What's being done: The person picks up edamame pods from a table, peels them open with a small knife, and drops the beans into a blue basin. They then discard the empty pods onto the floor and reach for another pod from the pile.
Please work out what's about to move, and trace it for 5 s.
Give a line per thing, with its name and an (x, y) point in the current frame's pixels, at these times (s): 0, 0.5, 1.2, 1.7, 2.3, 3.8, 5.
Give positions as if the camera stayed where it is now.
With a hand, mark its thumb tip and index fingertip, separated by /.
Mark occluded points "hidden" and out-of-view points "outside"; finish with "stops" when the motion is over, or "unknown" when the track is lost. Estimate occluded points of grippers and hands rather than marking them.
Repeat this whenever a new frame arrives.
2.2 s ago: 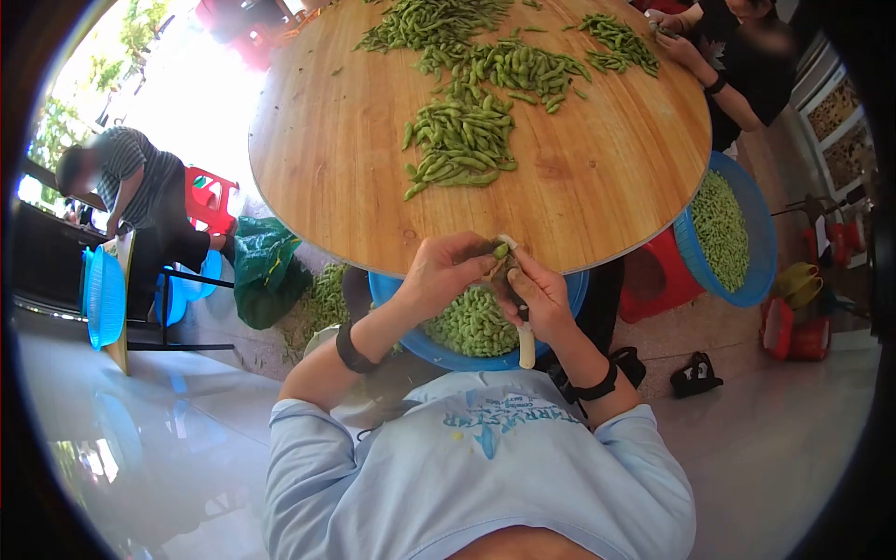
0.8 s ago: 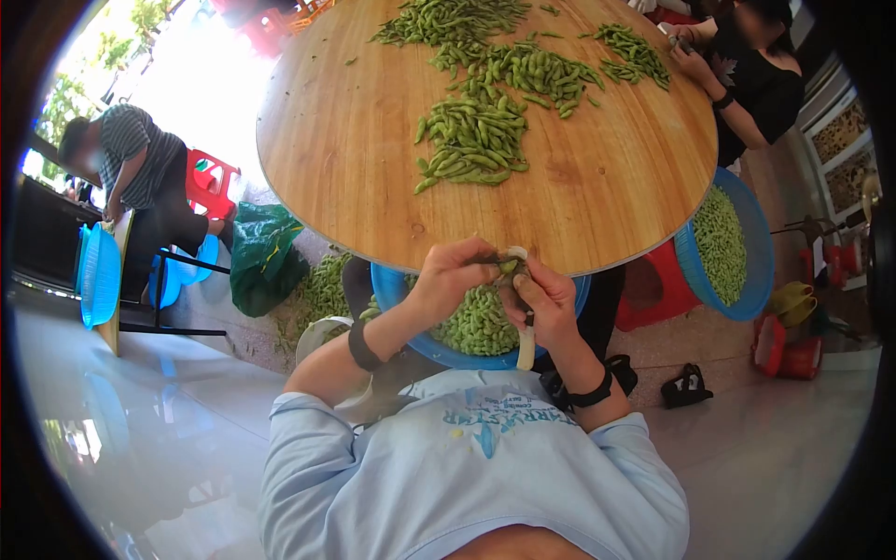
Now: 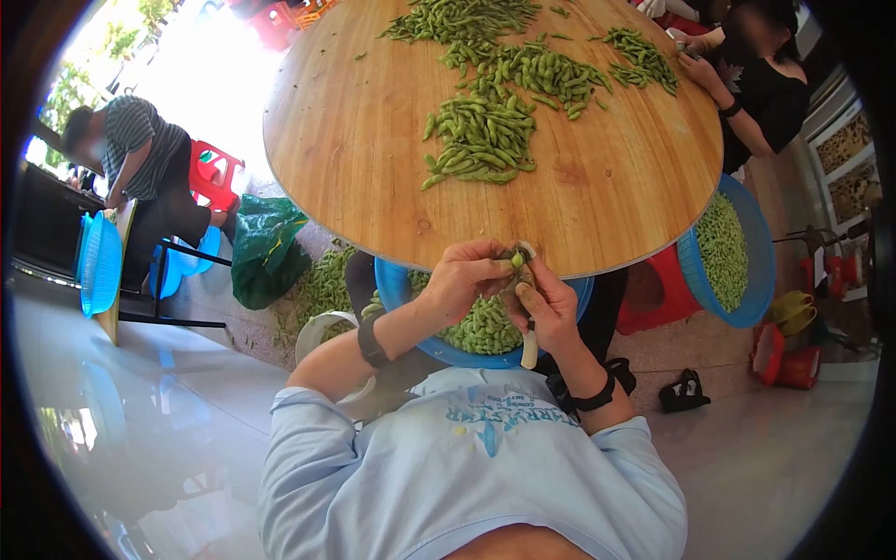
small knife with cream handle: (529, 323) (531, 319) (528, 320) (535, 327) (534, 334) (510, 292) (537, 320)
green edamame pod: (515, 260) (514, 262) (515, 265) (504, 262) (505, 272) (500, 282) (512, 256)
left hand: (506, 266)/(509, 264) (501, 266)/(507, 261) (499, 274)/(500, 266) (492, 259)/(503, 242) (500, 281)/(498, 262) (491, 273)/(489, 255) (496, 259)/(502, 259)
right hand: (522, 288)/(514, 251) (521, 284)/(511, 252) (517, 271)/(517, 272) (522, 283)/(514, 271) (532, 285)/(512, 261) (507, 294)/(504, 263) (534, 272)/(515, 245)

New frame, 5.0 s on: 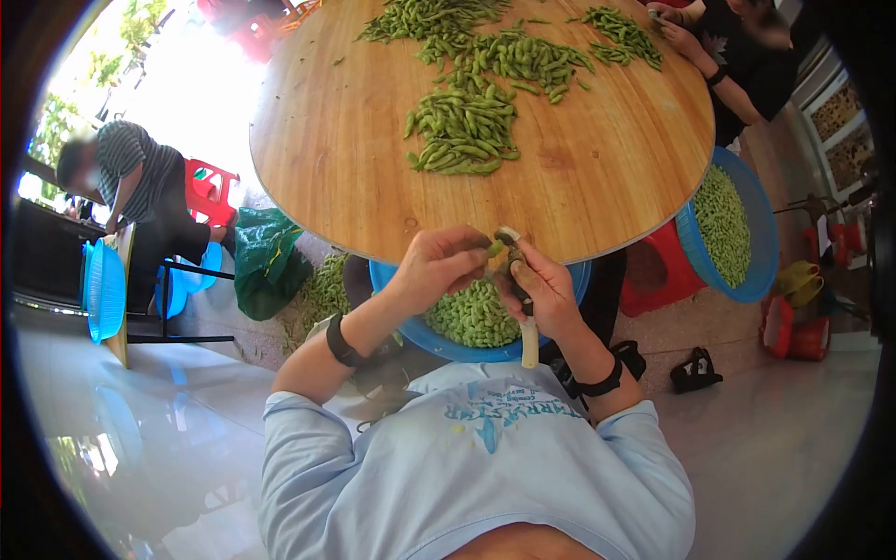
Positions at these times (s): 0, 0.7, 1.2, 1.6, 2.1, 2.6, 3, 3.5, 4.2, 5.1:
small knife with cream handle: (528, 311) (531, 317) (526, 328) (524, 321) (530, 295) (527, 303) (526, 316) (547, 319) (538, 309) (530, 318)
green edamame pod: (497, 248) (497, 266) (497, 263) (508, 272) (497, 279) (500, 287) hidden hidden hidden hidden
left hand: (481, 252)/(488, 251) (478, 266)/(490, 261) (489, 275)/(489, 263) (495, 275)/(495, 270) (478, 289)/(478, 284) (485, 308)/(483, 303) (341, 304)/(340, 300) (484, 174)/(491, 161) (505, 245)/(511, 239) (493, 250)/(497, 246)
right hand: (521, 262)/(500, 236) (515, 282)/(495, 256) (509, 278)/(492, 275) (512, 284)/(505, 262) (513, 293)/(517, 274) (504, 301)/(508, 290) (515, 317)/(508, 298) (539, 278)/(522, 257) (535, 256)/(513, 237) (525, 259)/(510, 253)

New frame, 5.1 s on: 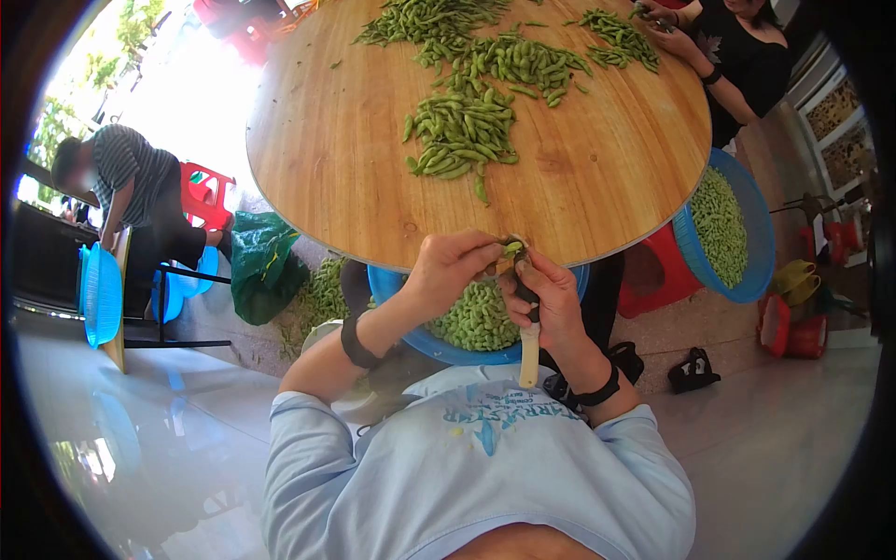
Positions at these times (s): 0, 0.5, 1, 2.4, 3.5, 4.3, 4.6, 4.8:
small knife with cream handle: (531, 322) (532, 287) (521, 302) (526, 313) (534, 326) (520, 282) stops
green edamame pod: hidden hidden hidden (505, 245) (511, 253) (501, 269) (489, 275) (492, 276)
left hand: (494, 255)/(497, 251) (497, 268)/(502, 269) (407, 328)/(411, 317) (496, 247)/(496, 249) (501, 264)/(498, 255) (490, 285)/(494, 263) (477, 278)/(472, 253) (476, 283)/(475, 261)
right hand: (526, 263)/(510, 257) (512, 272)/(526, 244) (514, 299)/(511, 278) (519, 267)/(502, 236) (523, 272)/(507, 267) (510, 279)/(513, 261) (502, 286)/(504, 265) (499, 293)/(501, 270)

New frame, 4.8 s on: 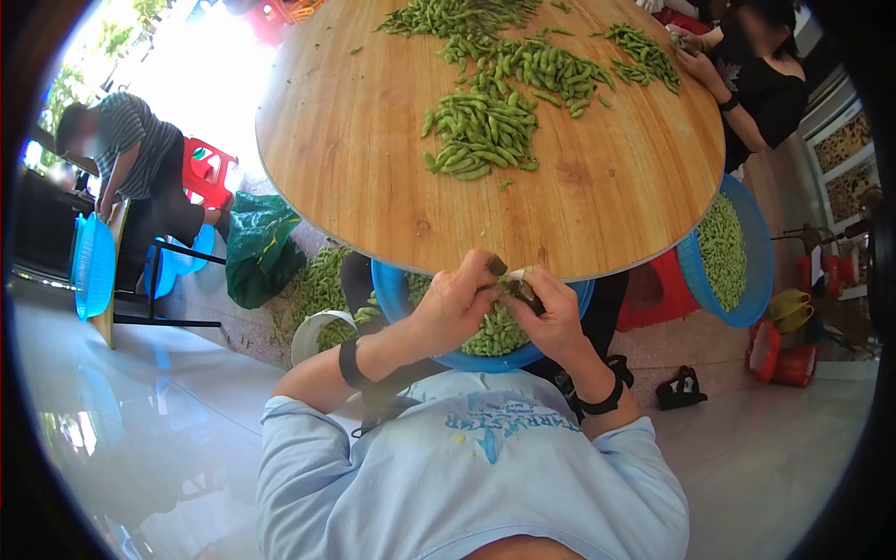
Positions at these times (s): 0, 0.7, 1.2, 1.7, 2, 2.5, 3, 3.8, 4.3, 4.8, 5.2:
small knife with cream handle: (531, 298) (525, 321) (538, 309) (541, 312) (539, 316) (546, 326) (535, 335) (546, 318) (544, 314) (533, 314) (531, 309)
green edamame pod: hidden hidden hidden (520, 231) (521, 242) (524, 260) (522, 258) (533, 285) (521, 306) hidden hidden
left hand: (490, 290)/(492, 268) (375, 298)/(377, 287) (450, 167)/(453, 155) (504, 248)/(508, 230) (513, 259)/(518, 237) (505, 268)/(510, 255) (507, 268)/(511, 245) (515, 316)/(522, 296) (499, 317)/(514, 303) (444, 307)/(448, 296) (453, 202)/(450, 187)
right hand: (511, 302)/(516, 279) (516, 320)/(522, 306) (523, 312)/(517, 296) (546, 255)/(526, 229) (540, 265)/(518, 241) (543, 271)/(519, 253) (537, 271)/(521, 265) (533, 288)/(540, 265) (536, 308)/(539, 296) (525, 311)/(528, 299) (517, 314)/(515, 291)

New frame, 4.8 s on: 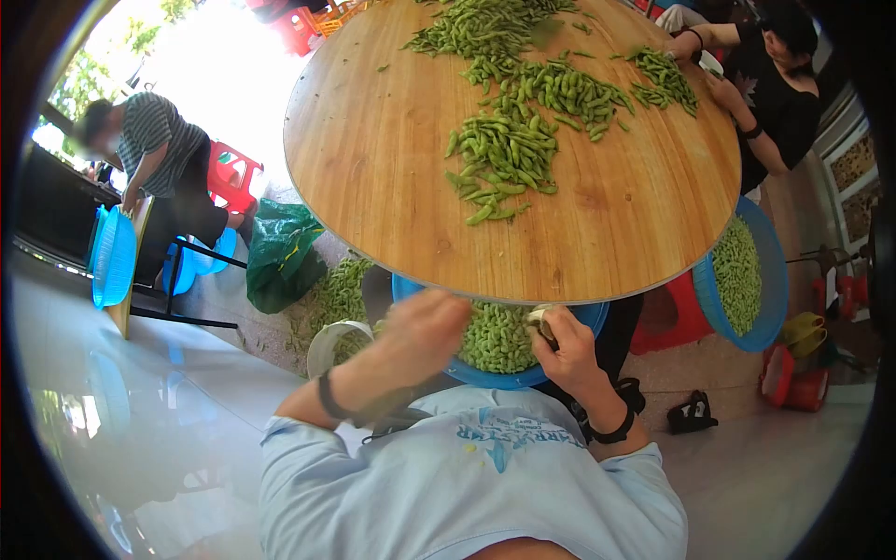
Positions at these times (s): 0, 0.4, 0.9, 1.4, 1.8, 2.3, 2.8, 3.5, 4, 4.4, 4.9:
small knife with cream handle: (546, 333) (543, 329) (543, 339) (546, 332) (546, 334) (539, 313) (555, 354) (551, 355) (535, 312) (558, 327) (560, 349)
green edamame pod: hidden hidden (480, 214) (535, 267) (534, 273) (530, 298) (535, 296) (530, 294) (528, 297) (487, 299) hidden
left hand: (461, 323)/(465, 313) (474, 223)/(471, 208) (486, 223)/(487, 208) (522, 273)/(524, 251) (523, 278)/(522, 258) (525, 293)/(521, 280) (522, 306)/(532, 286) (522, 303)/(525, 295) (523, 299)/(528, 300) (481, 307)/(485, 294) (495, 213)/(505, 199)
right hand: (538, 331)/(542, 319) (530, 333)/(529, 311) (539, 296)/(525, 274) (548, 285)/(533, 257) (543, 293)/(535, 259) (534, 308)/(537, 286) (554, 301)/(537, 299) (543, 314)/(527, 284) (531, 317)/(531, 289) (542, 322)/(547, 301) (555, 312)/(543, 287)

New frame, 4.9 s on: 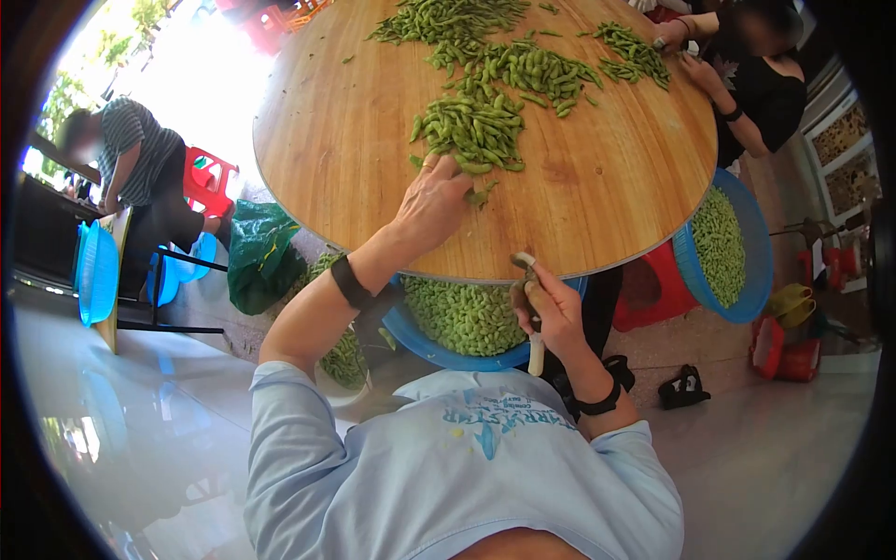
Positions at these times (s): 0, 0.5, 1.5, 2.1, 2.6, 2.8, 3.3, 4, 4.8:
small knife with cream handle: (535, 326) (530, 324) (526, 333) (532, 292) (514, 319) (504, 321) (517, 317) (500, 318) (471, 329)
green edamame pod: hidden (513, 253) (509, 265) (511, 272) (503, 306) (491, 310) hidden hidden hidden
left hand: (460, 193)/(470, 178) (500, 268)/(503, 256) (492, 277)/(496, 266) (494, 284)/(497, 276) (493, 323)/(494, 313) (482, 318)/(483, 312) (418, 262)/(434, 239) (415, 256)/(429, 236) (441, 344)/(440, 336)
right hand: (526, 289)/(513, 264) (532, 271)/(510, 248) (526, 275)/(511, 274) (510, 283)/(524, 253) (508, 322)/(507, 300) (503, 326)/(500, 310) (513, 321)/(512, 307) (494, 322)/(492, 310) (463, 334)/(466, 321)

